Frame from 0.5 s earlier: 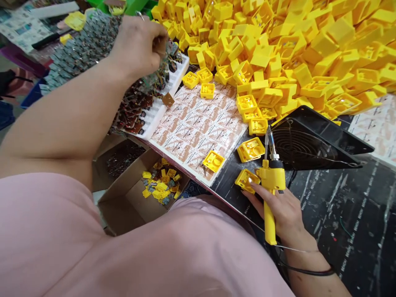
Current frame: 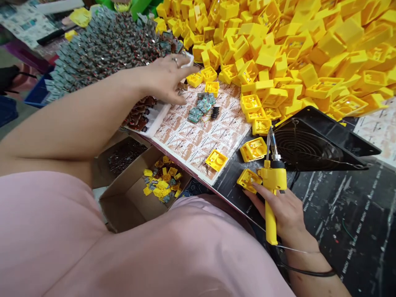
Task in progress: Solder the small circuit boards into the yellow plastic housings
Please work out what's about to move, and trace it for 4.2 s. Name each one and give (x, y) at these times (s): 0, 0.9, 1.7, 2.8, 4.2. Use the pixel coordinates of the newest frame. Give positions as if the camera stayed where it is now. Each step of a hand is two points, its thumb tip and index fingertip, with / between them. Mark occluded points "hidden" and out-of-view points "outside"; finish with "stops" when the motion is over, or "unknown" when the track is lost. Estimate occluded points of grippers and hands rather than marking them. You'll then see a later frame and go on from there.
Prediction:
yellow soldering gun: (273, 179) (270, 179) (270, 183) (238, 152) (309, 218)
yellow plastic housing: (249, 180) (249, 180) (246, 187) (225, 169) (235, 180)
bunch of small green circuit boards: hidden (176, 65) (192, 121) hidden (188, 123)
left hand: (185, 106)/(197, 71) (183, 81)/(180, 77) (193, 113)/(194, 95) (195, 127)/(198, 119) (206, 161)/(206, 163)
right hand: (251, 189)/(253, 185) (249, 189)/(251, 185) (248, 197)/(248, 189) (217, 173)/(217, 164) (297, 241)/(320, 203)

